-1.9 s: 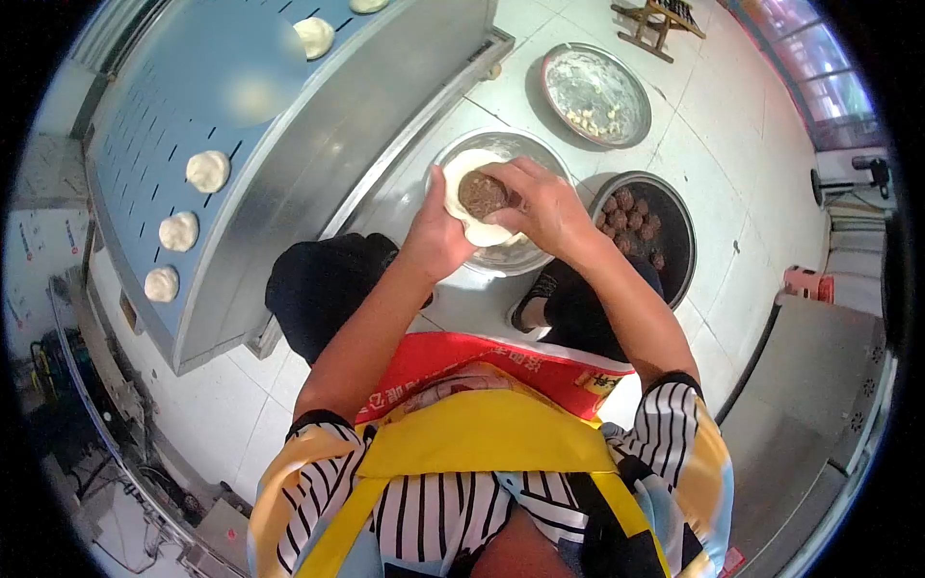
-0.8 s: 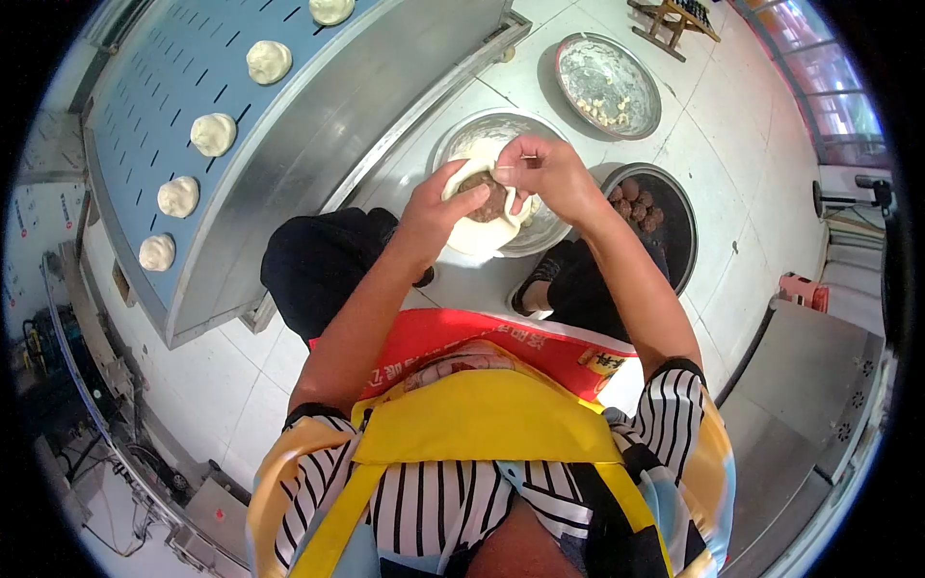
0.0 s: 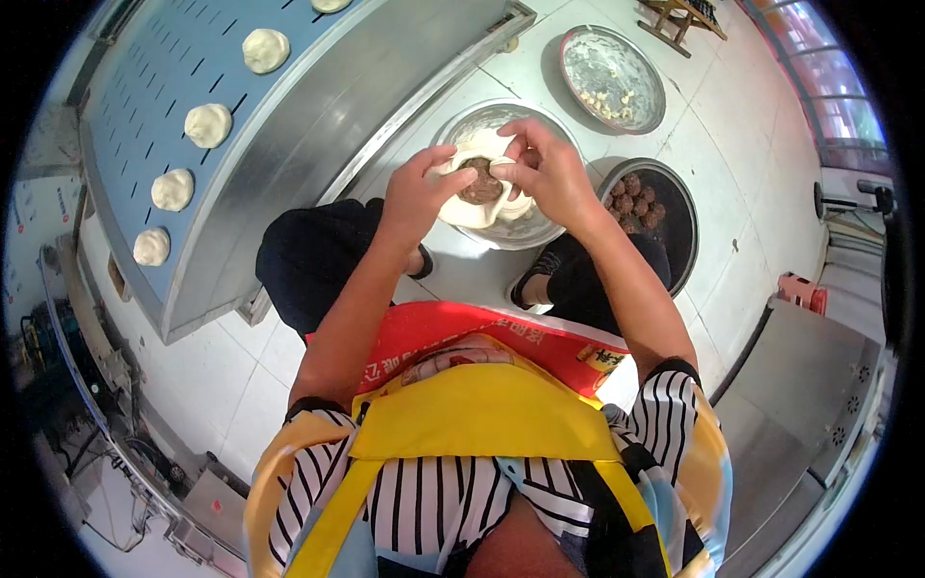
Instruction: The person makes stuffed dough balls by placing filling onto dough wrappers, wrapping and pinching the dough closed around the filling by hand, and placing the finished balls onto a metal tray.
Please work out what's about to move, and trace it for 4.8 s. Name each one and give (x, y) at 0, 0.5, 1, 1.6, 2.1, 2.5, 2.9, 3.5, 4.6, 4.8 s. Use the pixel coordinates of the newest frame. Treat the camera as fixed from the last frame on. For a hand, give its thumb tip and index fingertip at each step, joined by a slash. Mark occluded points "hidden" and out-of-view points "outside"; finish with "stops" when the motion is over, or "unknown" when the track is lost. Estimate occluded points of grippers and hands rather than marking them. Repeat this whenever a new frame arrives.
white dough wrapper / stuffed bun: (478, 192) (462, 185) (460, 194) (457, 187) (462, 184) (460, 197) (457, 195) (451, 187) (448, 193) (454, 197)
brown meat filling ball: (480, 181) (469, 177) (462, 195) (458, 190) (461, 178) (460, 197) (454, 187) (450, 176) hidden hidden
left hand: (469, 173)/(461, 152) (438, 155)/(455, 142) (459, 183)/(464, 167) (450, 169)/(456, 158) (450, 163)/(451, 144) (462, 187)/(468, 171) (452, 183)/(455, 171) (409, 160)/(447, 154) (414, 159)/(445, 165) (427, 156)/(448, 169)
right hand: (497, 170)/(501, 163) (493, 164)/(496, 154) (479, 184)/(485, 176) (475, 187)/(482, 175) (477, 178)/(486, 168) (475, 200)/(475, 185) (469, 191)/(470, 181) (463, 184)/(468, 182) (445, 210)/(445, 179) (448, 198)/(451, 168)

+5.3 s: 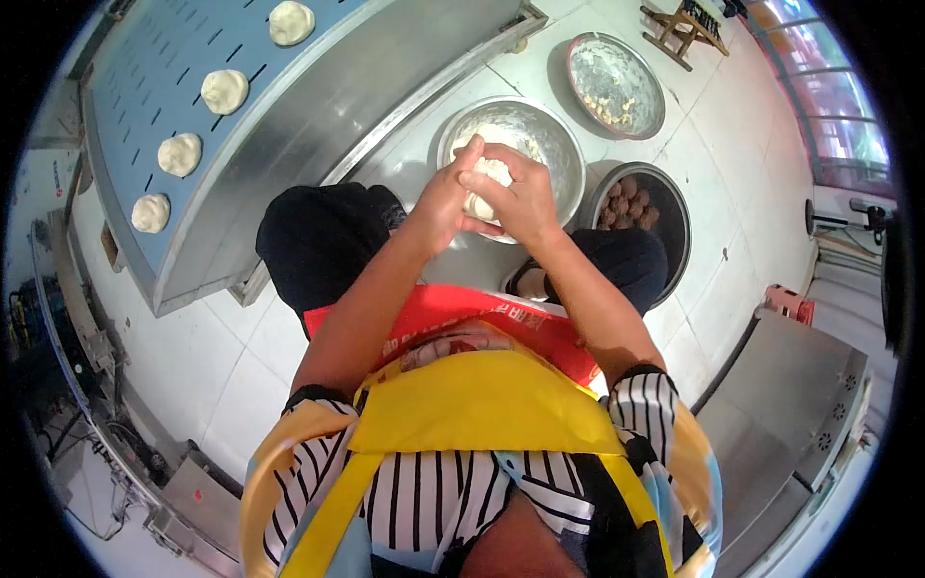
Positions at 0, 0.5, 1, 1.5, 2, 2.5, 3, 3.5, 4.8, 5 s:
white dough wrapper / stuffed bun: (487, 188) (488, 188) (489, 181) (488, 181) (485, 187) (486, 184) (484, 182) (486, 193) (465, 190) (475, 152)
left hand: (473, 132)/(496, 151) (470, 123)/(503, 154) (461, 125)/(490, 138) (450, 126)/(483, 132) (457, 136)/(486, 148) (477, 141)/(494, 145) (456, 135)/(484, 138) (478, 145)/(491, 158) (450, 141)/(496, 172) (448, 141)/(472, 125)
right hand: (459, 182)/(472, 150) (467, 185)/(466, 148) (464, 182)/(468, 146) (464, 176)/(461, 141) (458, 172)/(462, 146) (465, 177)/(462, 151) (460, 177)/(457, 143) (465, 172)/(457, 156) (472, 173)/(489, 161) (501, 148)/(513, 136)

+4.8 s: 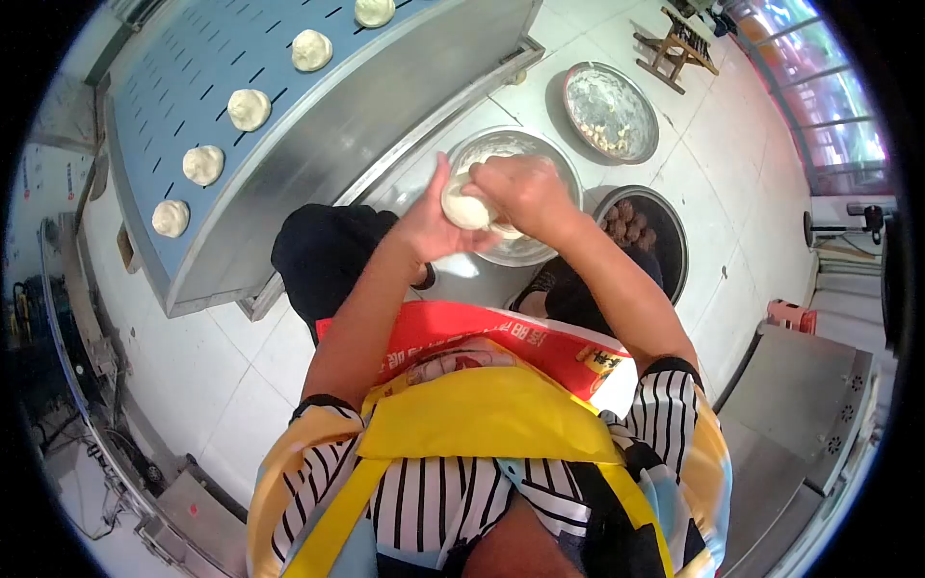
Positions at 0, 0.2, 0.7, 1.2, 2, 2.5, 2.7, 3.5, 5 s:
white dough wrapper / stuffed bun: (467, 204) (475, 168) (480, 155) (481, 182) (503, 177) (493, 179) (490, 184) (488, 187) (462, 184)
left hand: (454, 161)/(494, 189) (451, 158)/(473, 146) (486, 171)/(498, 140) (472, 164)/(480, 155) (460, 131)/(504, 152) (453, 140)/(505, 165) (444, 135)/(498, 159) (450, 138)/(500, 161) (428, 142)/(475, 149)
right hand: (472, 187)/(487, 176) (497, 164)/(507, 152) (508, 133)/(504, 152) (525, 166)/(519, 153) (468, 212)/(498, 152) (468, 208)/(487, 151) (461, 202)/(483, 151) (455, 207)/(474, 153) (442, 214)/(452, 140)

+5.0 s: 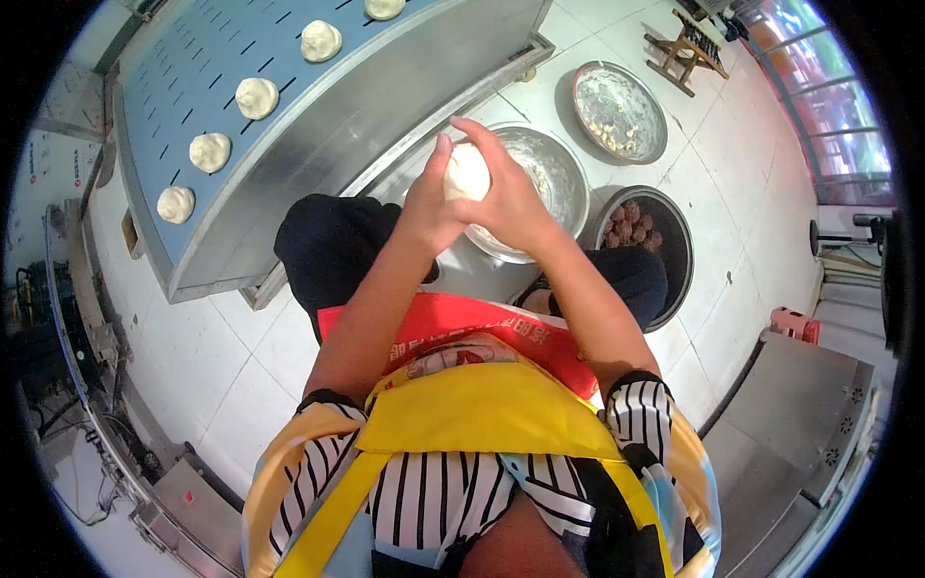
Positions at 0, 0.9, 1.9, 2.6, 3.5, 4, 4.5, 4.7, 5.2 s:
white dough wrapper / stuffed bun: (467, 175) (462, 177) outside outside outside outside outside hidden hidden
left hand: (434, 133)/(481, 141) (420, 125)/(483, 142) (347, 43)/(327, 31) (355, 75)/(338, 54) (355, 73)/(337, 55) (356, 71)/(338, 53) (353, 77)/(335, 54) (385, 65)/(374, 43) (450, 106)/(446, 90)
right hand: (447, 204)/(458, 131) (469, 216)/(467, 132) outside outside outside outside outside (559, 127)/(563, 128) (499, 187)/(507, 175)

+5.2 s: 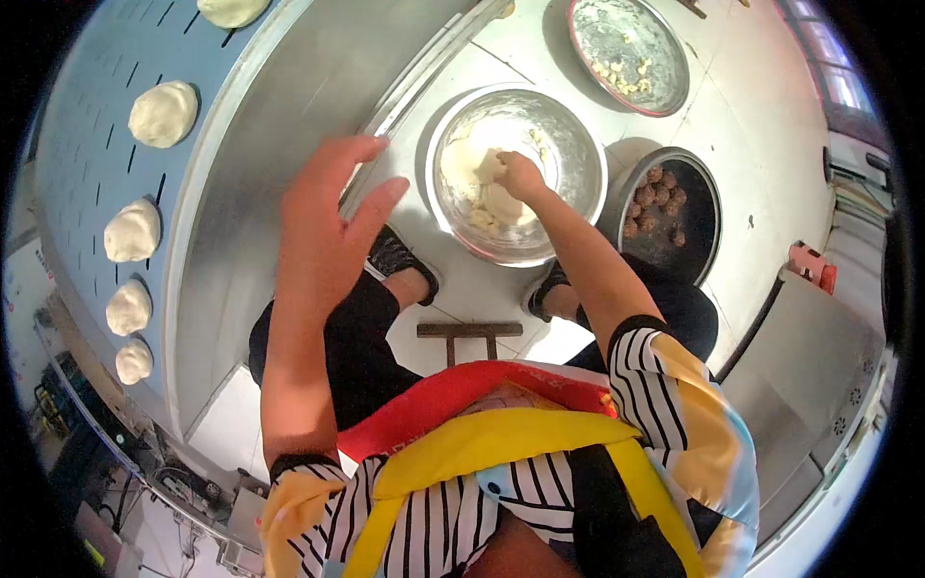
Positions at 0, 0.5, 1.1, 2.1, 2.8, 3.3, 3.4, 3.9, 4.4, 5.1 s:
round white dough wrapper: (491, 166) (467, 166) (464, 160) (546, 239) (559, 279) (541, 278) (544, 278) (540, 294) (522, 303) (511, 302)
creased white dough wrapper: hidden hidden hidden hidden (531, 193) (518, 179) (523, 181) (521, 201) (513, 200) (514, 228)
left hand: (398, 184)/(383, 146) (393, 197)/(383, 156) (400, 204)/(396, 159) (491, 251)/(560, 204) (588, 330)/(553, 257) (522, 294)/(539, 259) (557, 311)/(546, 267) (553, 335)/(545, 298) (541, 333)/(536, 293) (521, 318)/(541, 292)
right hand: (493, 180)/(500, 159) (475, 170)/(472, 161) (462, 166)/(476, 141) (573, 249)/(601, 203) (612, 290)/(592, 289) (582, 312)/(570, 296) (580, 310)/(569, 292) (589, 305)/(579, 298) (534, 330)/(544, 307) (534, 325)/(544, 322)

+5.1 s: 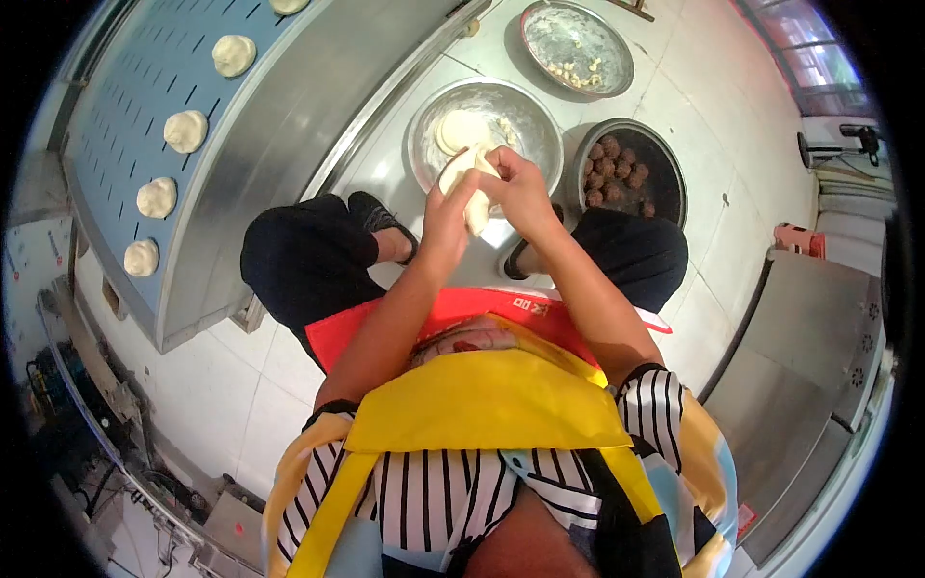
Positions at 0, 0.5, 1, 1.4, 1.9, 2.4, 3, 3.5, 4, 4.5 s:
round white dough wrapper: (458, 176) (439, 167) (448, 191) (428, 162) (470, 143) (497, 115) (485, 124) (509, 141) (518, 137) (443, 173)
creased white dough wrapper: (481, 185) (483, 178) (488, 163) (508, 157) (514, 136) (514, 136) (514, 136) (514, 136) hidden hidden
brown meat filling ball: hidden hidden hidden hidden hidden hidden (615, 212) (619, 195) (533, 114) (434, 161)
left hand: (459, 164)/(478, 159) (403, 159)/(436, 143) (463, 174)/(464, 162) (385, 152)/(410, 141) (424, 126)/(454, 120) (429, 105)/(490, 92) (456, 95)/(478, 101) (485, 110)/(504, 121) (468, 94)/(521, 94) (426, 159)/(442, 134)
right hand: (471, 174)/(481, 176) (509, 168)/(504, 170) (465, 185)/(466, 167) (538, 137)/(531, 138) (505, 135)/(499, 136) (524, 163)/(514, 136) (611, 203)/(617, 214) (618, 185)/(621, 191) (545, 132)/(538, 94) (484, 125)/(479, 126)

